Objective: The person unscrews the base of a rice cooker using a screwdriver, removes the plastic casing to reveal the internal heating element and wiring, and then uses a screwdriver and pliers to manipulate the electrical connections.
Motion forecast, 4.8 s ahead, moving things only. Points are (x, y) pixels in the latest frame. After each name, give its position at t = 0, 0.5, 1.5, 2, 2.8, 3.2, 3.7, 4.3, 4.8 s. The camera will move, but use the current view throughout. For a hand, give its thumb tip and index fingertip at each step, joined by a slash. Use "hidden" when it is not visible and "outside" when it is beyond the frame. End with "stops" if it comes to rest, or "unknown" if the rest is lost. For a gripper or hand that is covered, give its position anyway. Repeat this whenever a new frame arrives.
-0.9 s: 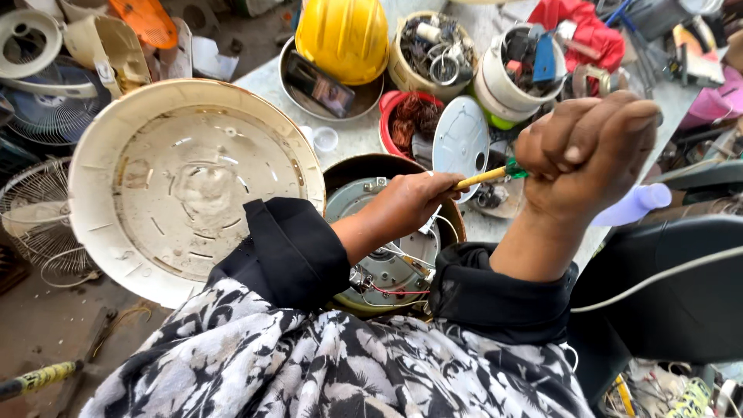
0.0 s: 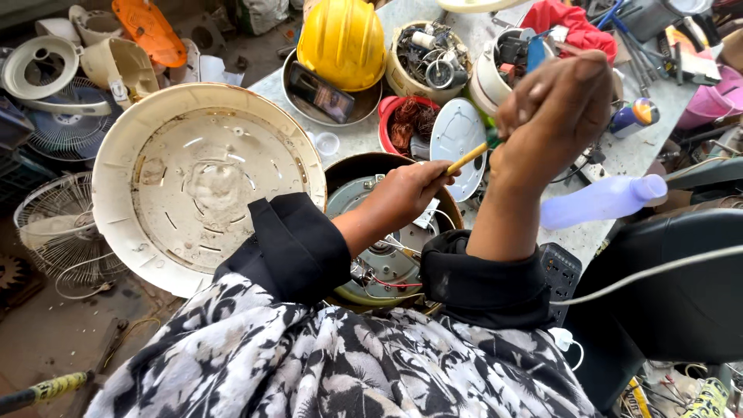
long yellow screwdriver with green handle: (481, 149) (472, 154) (479, 161) (485, 157) (488, 158) (507, 192) (514, 277) (519, 308) (531, 313)
round white plastic cooker base cover: (210, 189) (210, 189) (215, 147) (222, 166) stops
left hand: (451, 183)/(455, 171) (448, 186)/(451, 179) (444, 188)/(453, 177) (379, 156)/(382, 151) (417, 166)/(414, 131) (448, 200)/(457, 182) (299, 257)/(303, 242) (312, 244)/(322, 234) (324, 251)/(324, 241)
right hand: (597, 73)/(542, 105) (547, 74)/(520, 94) (582, 75)/(556, 81) (606, 68)/(580, 69) (616, 61)/(593, 54) (585, 154)/(582, 155) (564, 298)/(555, 285) (561, 361)/(556, 338) (592, 366)/(574, 343)

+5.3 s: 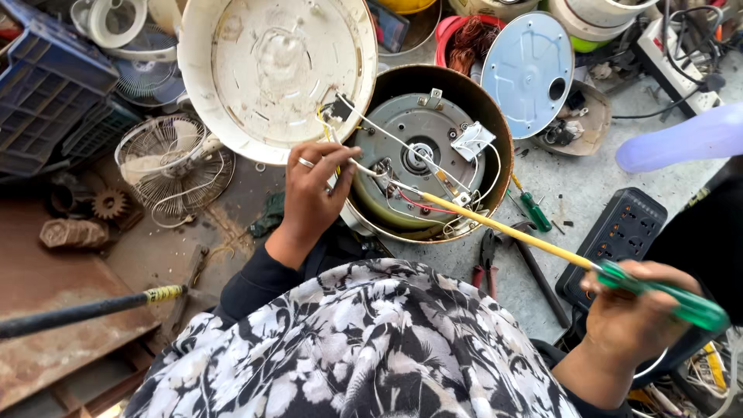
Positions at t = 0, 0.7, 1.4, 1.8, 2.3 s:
long yellow screwdriver with green handle: (571, 258) (572, 191) (528, 143) (525, 143) (472, 150)
left hand: (351, 170)/(355, 154) (416, 197)/(434, 177) (422, 191)/(431, 177) (422, 192)/(430, 178) (418, 193)/(426, 181)
right hand: (660, 307)/(637, 285) (675, 180)/(647, 180) (622, 59)/(652, 53) (612, 54)/(643, 52) (587, 72)/(518, 92)

